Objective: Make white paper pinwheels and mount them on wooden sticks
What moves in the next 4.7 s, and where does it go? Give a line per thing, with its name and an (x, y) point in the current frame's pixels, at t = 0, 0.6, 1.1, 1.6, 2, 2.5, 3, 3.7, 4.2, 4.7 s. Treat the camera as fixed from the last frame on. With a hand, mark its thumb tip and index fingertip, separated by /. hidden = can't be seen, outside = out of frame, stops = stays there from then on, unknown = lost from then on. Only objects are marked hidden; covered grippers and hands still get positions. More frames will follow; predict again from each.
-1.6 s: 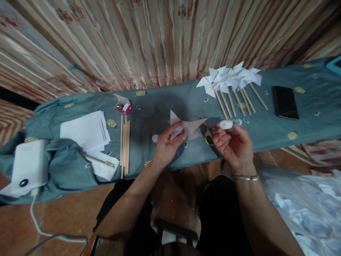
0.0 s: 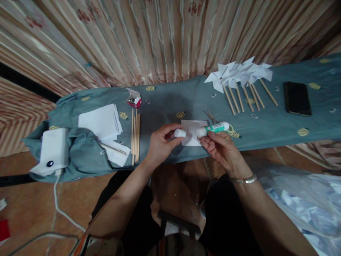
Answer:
green and white glue stick: (214, 129) (206, 129) (205, 129) (202, 133) (183, 129) (162, 120) stops
small white glue stick cap: (180, 133) (182, 133) (184, 134) (185, 137) (172, 133) (161, 129) (152, 126) stops
left hand: (184, 138)/(183, 128) (187, 138)/(184, 130) (191, 140)/(186, 131) (192, 141)/(188, 134) (182, 134)/(180, 127) (169, 129)/(166, 117) (194, 148)/(195, 144) (195, 148)/(194, 144) (194, 148)/(194, 147) (194, 151)/(193, 150)
right hand: (208, 133)/(208, 132) (200, 132)/(201, 131) (197, 134)/(198, 133) (193, 136)/(195, 136) (191, 135)/(191, 134) (209, 142)/(203, 136) (206, 145)/(197, 136) (208, 144)/(197, 136) (204, 148)/(202, 144) (200, 143)/(198, 143)

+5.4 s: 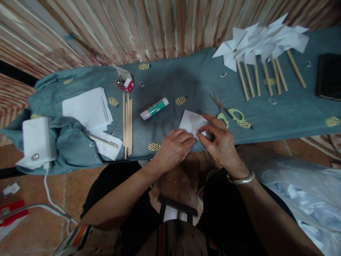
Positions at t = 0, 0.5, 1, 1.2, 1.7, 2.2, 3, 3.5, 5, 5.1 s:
white paper sheet folded into a pinwheel: (193, 125) (193, 125) (193, 125) (193, 124) (189, 120) (188, 119) (184, 131) (183, 127) (180, 124) (179, 124)
left hand: (194, 145)/(196, 141) (194, 145)/(195, 142) (194, 145)/(195, 142) (194, 144)/(194, 142) (179, 131)/(182, 129) (192, 139)/(191, 136) (183, 147)/(185, 140) (183, 142)/(186, 137) stops
right hand: (199, 133)/(197, 134) (199, 133)/(196, 133) (199, 139)/(190, 132) (199, 140)/(189, 132) (208, 136)/(200, 124) (203, 136)/(198, 123) (196, 144)/(189, 138) (191, 137)/(187, 136) (190, 134)/(186, 132) (191, 134)/(185, 131)

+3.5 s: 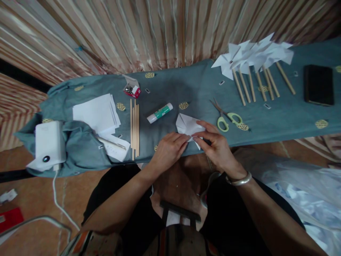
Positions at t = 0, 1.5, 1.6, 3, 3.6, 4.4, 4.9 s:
left hand: (188, 144)/(190, 139) (187, 143)/(190, 141) (187, 143)/(190, 141) (185, 143)/(187, 139) (185, 146)/(185, 146) (186, 150)/(190, 147) (187, 149)/(188, 148)
right hand: (195, 138)/(191, 138) (194, 136)/(190, 134) (195, 136)/(189, 133) (202, 140)/(195, 136) (202, 145)/(196, 139) (190, 139)/(188, 140) (188, 138)/(187, 139)

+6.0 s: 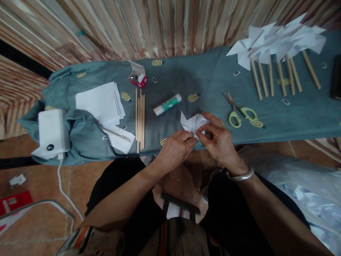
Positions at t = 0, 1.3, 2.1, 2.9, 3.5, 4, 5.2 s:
left hand: (194, 144)/(194, 143) (195, 145)/(195, 143) (196, 140)/(195, 135) (190, 138)/(190, 137) (188, 141)/(188, 142) (195, 145)/(198, 139) (195, 142)/(197, 140)
right hand: (199, 133)/(196, 134) (199, 138)/(190, 131) (214, 134)/(204, 125) (208, 139)/(205, 131) (204, 135)/(201, 135) (201, 132)/(200, 133) (200, 133)/(196, 131)

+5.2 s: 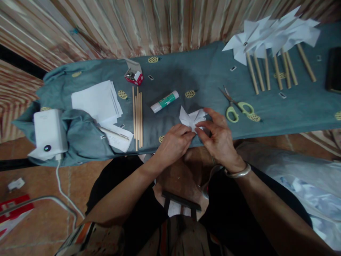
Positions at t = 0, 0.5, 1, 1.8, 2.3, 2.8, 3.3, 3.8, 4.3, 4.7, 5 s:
white paper sheet folded into a pinwheel: (192, 120) (192, 120) (193, 120) (192, 121) (190, 125) (191, 132) (202, 134) (206, 136) (203, 134) (208, 120) (209, 119)
left hand: (194, 138)/(195, 137) (194, 138)/(195, 137) (194, 138)/(195, 138) (182, 124)/(178, 108) (187, 127)/(188, 126) (199, 139)/(193, 129) (204, 142)/(202, 131) (208, 144)/(206, 134) (206, 140)/(202, 128) (214, 128)/(203, 113) (216, 127)/(204, 112)
right hand: (198, 128)/(194, 127) (198, 129)/(193, 127) (199, 130)/(190, 126) (196, 132)/(191, 128) (196, 135)/(186, 127) (202, 148)/(191, 134) (210, 136)/(211, 132) (211, 134)/(213, 139) unknown

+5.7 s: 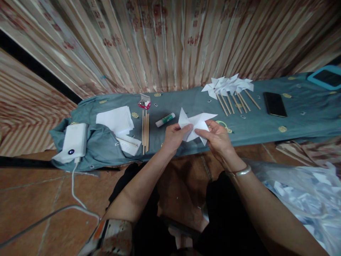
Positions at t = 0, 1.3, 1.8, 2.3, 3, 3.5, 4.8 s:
white paper sheet folded into a pinwheel: (194, 126) (186, 126) (156, 111) (127, 107) (122, 108) (122, 107) (171, 117)
left hand: (195, 125)/(192, 126) (187, 127)/(185, 128) (157, 111)/(156, 111) (129, 104)/(132, 107) (123, 106)/(126, 109) (124, 106)/(125, 107) (173, 117)/(170, 119)
right hand: (193, 130)/(199, 123) (187, 129)/(192, 123) (176, 122)/(177, 121) (144, 103)/(142, 103) (142, 101)/(141, 103) (145, 99)/(145, 102) (187, 135)/(186, 136)

